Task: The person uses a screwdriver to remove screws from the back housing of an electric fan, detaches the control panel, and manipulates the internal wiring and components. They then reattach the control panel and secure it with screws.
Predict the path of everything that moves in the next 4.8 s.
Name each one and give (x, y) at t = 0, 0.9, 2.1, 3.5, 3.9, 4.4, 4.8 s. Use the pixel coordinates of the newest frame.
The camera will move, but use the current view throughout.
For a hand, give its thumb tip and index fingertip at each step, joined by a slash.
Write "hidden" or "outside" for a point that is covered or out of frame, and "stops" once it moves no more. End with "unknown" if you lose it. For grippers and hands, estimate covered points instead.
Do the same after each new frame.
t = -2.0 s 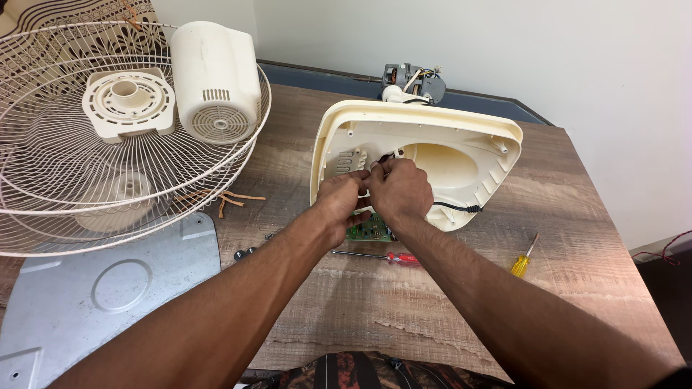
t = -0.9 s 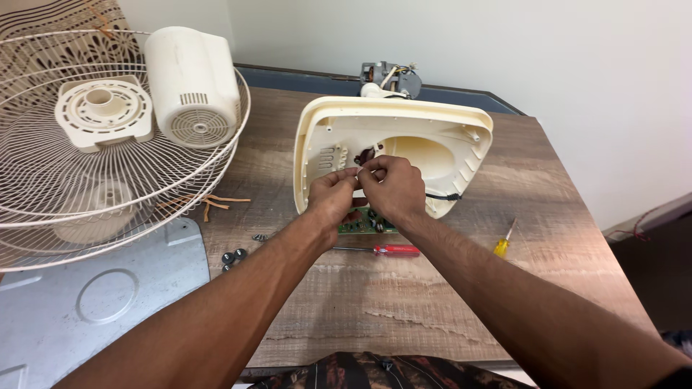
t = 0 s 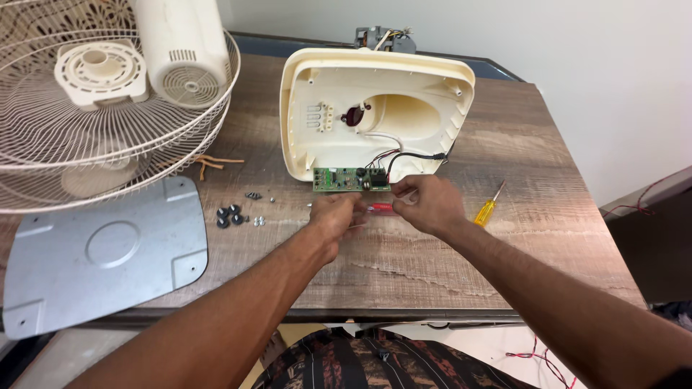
red-handled screwdriver: (373, 209) (373, 212) (360, 184) (357, 167) (358, 175) (360, 165) (357, 166)
left hand: (357, 195)/(363, 200) (343, 221)/(344, 222) (360, 168)/(363, 170) (353, 151)/(364, 155) (358, 145)/(362, 157) (355, 149)/(370, 153) (357, 154)/(364, 149)
right hand: (397, 204)/(397, 191) (400, 226)/(398, 212) (360, 200)/(362, 212) (355, 191)/(364, 196) (358, 175)/(356, 191) (365, 161)/(352, 166) (355, 186)/(382, 183)

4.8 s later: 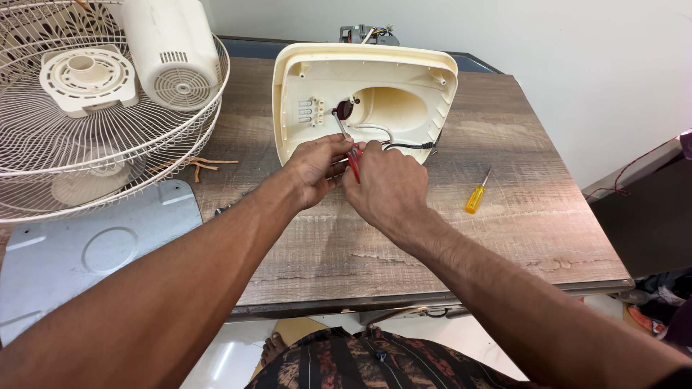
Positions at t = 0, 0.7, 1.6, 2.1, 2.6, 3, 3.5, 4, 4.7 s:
red-handled screwdriver: (351, 155) (356, 147) (354, 144) (352, 143) (354, 146) (351, 143) stops
left hand: (350, 143)/(357, 139) (348, 139)/(354, 133) (348, 136)/(355, 137) (347, 136)/(353, 136) (346, 135)/(354, 139) (346, 133)/(352, 139) (347, 133)/(354, 140) (343, 136)/(351, 141) (331, 135)/(330, 126)
right hand: (351, 174)/(377, 170) (369, 141)/(339, 167) (365, 141)/(339, 165) (349, 153)/(375, 156) (365, 145)/(344, 160) (351, 160)/(375, 158) (363, 143)/(342, 158) (349, 148)/(370, 171) (350, 150)/(374, 159)

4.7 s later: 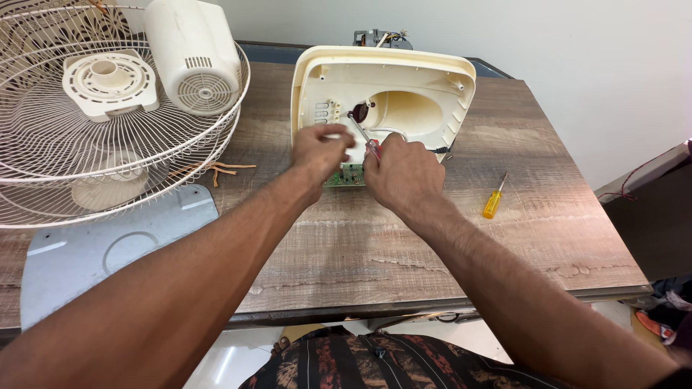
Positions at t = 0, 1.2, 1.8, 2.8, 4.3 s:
red-handled screwdriver: (371, 146) (370, 147) (369, 148) (369, 166) (359, 215)
left hand: (350, 141)/(348, 132) (312, 125)/(302, 100) (311, 129)/(302, 102) (356, 144)/(356, 151) (338, 216)/(339, 227)
right hand: (370, 157)/(393, 166) (367, 157)/(387, 174) (367, 150)/(371, 181) (373, 181)/(381, 184) (378, 221)/(375, 208)

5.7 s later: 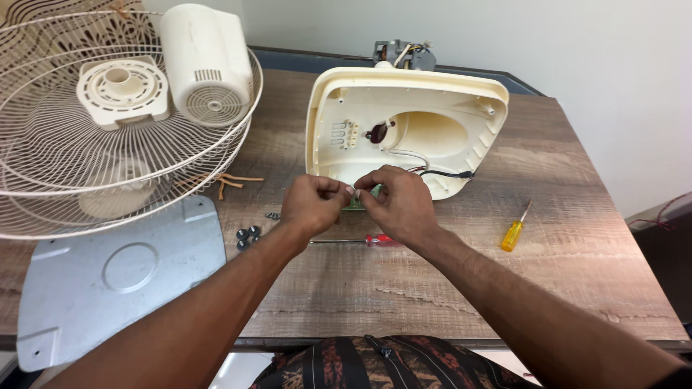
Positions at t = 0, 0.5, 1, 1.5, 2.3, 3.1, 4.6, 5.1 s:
small silver screw: (354, 191) (389, 174) (411, 149) (407, 131) (399, 122) (395, 122) stops
left hand: (349, 194)/(346, 197) (387, 171)/(387, 183) (400, 149)/(396, 154) (405, 154)/(390, 127) (406, 146)/(390, 131) (409, 149)/(389, 134) (403, 149)/(387, 138) (402, 150)/(386, 138)
right hand: (363, 196)/(360, 188) (397, 179)/(398, 174) (415, 148)/(418, 145) (409, 132)/(412, 131) (404, 128)/(406, 122) (397, 123)/(401, 118) (393, 118)/(394, 123) (395, 118)/(397, 127)

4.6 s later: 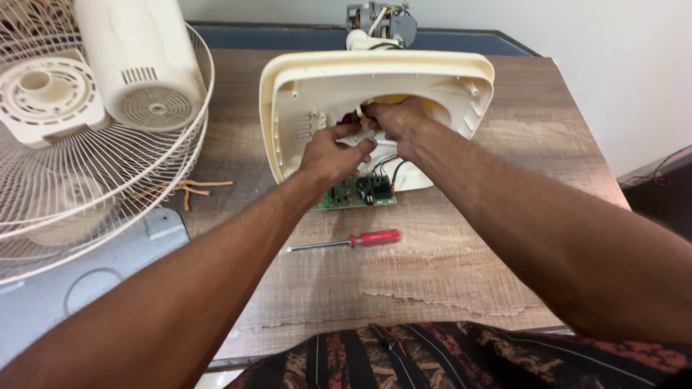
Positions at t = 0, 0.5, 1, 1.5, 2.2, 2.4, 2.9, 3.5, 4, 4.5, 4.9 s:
red-handled screwdriver: (355, 241) (355, 241) (355, 241) (355, 241) (355, 238) (350, 234) (356, 200) (382, 183) (376, 174) (375, 171) (375, 167)
left hand: (374, 149)/(359, 134) (373, 150)/(358, 134) (368, 162)/(355, 143) (362, 170)/(359, 165) (330, 238)/(327, 237) (328, 245)/(326, 247) (336, 202)/(332, 195) (382, 171)/(387, 173) (387, 162)/(386, 172) stops
right hand: (365, 110)/(367, 115) (368, 110)/(372, 118) (365, 118)/(368, 119) (372, 145)/(378, 140) (382, 253)/(374, 228) (386, 257)/(378, 236) (391, 236)/(390, 217) (390, 205)/(387, 218) (383, 188)/(383, 199) (379, 187)/(380, 200) (378, 192)/(390, 195)

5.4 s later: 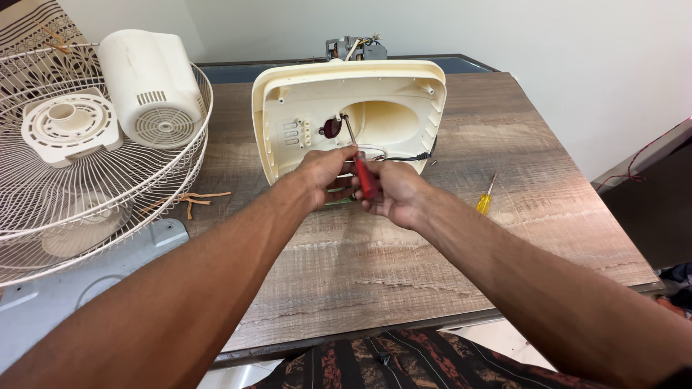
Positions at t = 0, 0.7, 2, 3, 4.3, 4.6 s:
right hand: (369, 162)/(357, 173) (360, 187)/(392, 169) (353, 174)/(375, 185) (357, 181)/(384, 170) (363, 165)/(367, 192) (371, 157)/(358, 184)

